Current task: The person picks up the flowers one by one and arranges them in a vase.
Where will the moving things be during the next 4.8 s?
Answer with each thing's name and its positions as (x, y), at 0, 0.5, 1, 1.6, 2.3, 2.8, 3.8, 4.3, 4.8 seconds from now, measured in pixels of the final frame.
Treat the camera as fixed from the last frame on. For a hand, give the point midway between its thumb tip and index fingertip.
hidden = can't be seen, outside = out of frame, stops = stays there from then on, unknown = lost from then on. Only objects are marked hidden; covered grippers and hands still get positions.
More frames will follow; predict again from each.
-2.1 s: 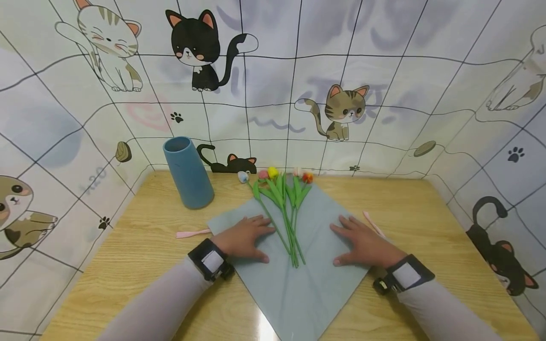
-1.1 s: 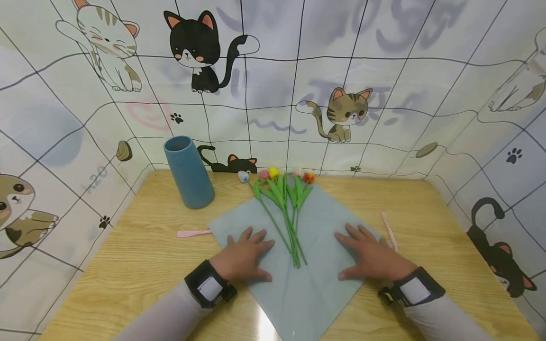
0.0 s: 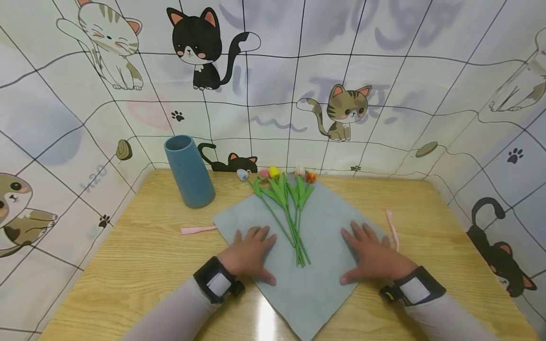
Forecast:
left hand: (280, 259) (287, 281) stops
right hand: (344, 254) (335, 268) unknown

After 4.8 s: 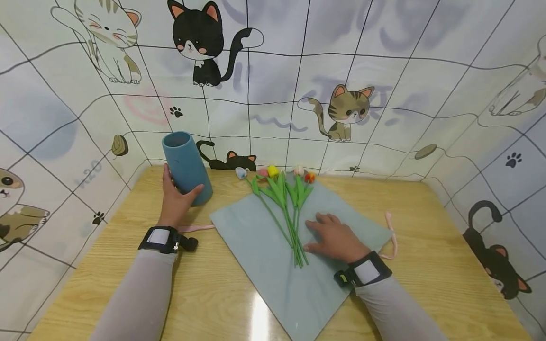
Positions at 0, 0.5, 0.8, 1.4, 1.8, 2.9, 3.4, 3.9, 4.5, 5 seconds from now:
blue ceramic vase: (188, 170) (189, 170) (189, 171) (190, 175) (195, 179) (212, 190) (214, 198) (215, 202) stops
pale blue wrapping paper: (299, 246) (299, 246) (300, 247) (302, 249) (310, 251) (332, 256) stops
left hand: (186, 174) (189, 175) (190, 176) (191, 181) (195, 185) (211, 197) (214, 205) (215, 210) stops

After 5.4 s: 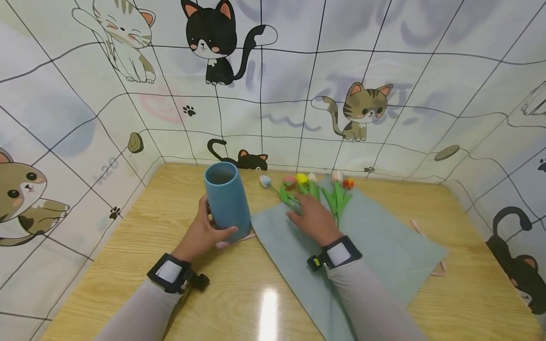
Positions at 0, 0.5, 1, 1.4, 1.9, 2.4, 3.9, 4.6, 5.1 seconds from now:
white tulip: (290, 206) (290, 207) (290, 208) (290, 208) (289, 206) (294, 185) (306, 136) (289, 118) (271, 127)
right hand: (294, 204) (296, 208) (296, 211) (296, 213) (297, 209) (301, 193) (302, 142) (284, 122) (259, 140)

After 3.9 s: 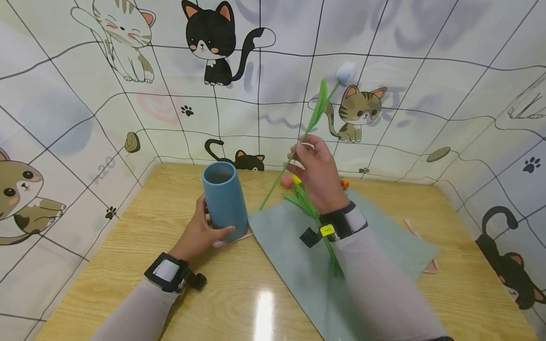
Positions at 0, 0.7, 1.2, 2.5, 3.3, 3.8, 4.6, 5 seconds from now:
white tulip: (305, 135) (289, 118) (271, 127) (244, 154) (236, 160) stops
right hand: (300, 142) (282, 122) (257, 140) (236, 169) (239, 171) (260, 181) (311, 193) (318, 200)

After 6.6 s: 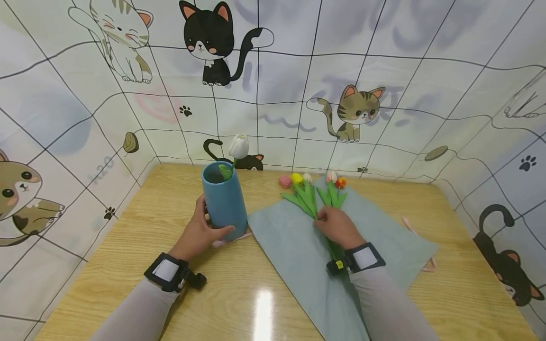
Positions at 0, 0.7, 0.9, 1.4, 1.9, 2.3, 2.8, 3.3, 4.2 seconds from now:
yellow tulip: (311, 206) (311, 199) (316, 192) (333, 185) (341, 185) (342, 185) (340, 183) (335, 177) (316, 141)
right hand: (320, 221) (320, 212) (323, 206) (335, 192) (340, 189) (341, 189) (340, 187) (335, 180) (316, 141)

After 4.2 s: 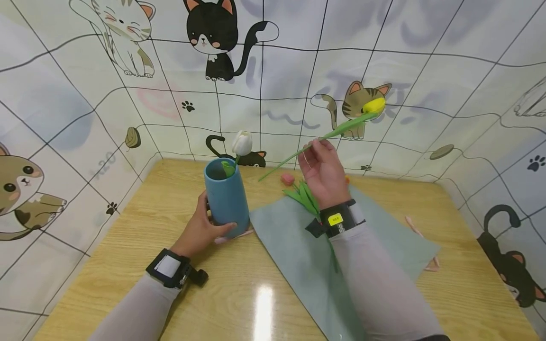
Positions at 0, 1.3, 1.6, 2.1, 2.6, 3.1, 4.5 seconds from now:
yellow tulip: (322, 139) (295, 130) (283, 131) (276, 127) (271, 125) (263, 126) (231, 142)
right hand: (321, 139) (284, 136) (270, 142) (259, 143) (253, 146) (245, 154) (238, 165)

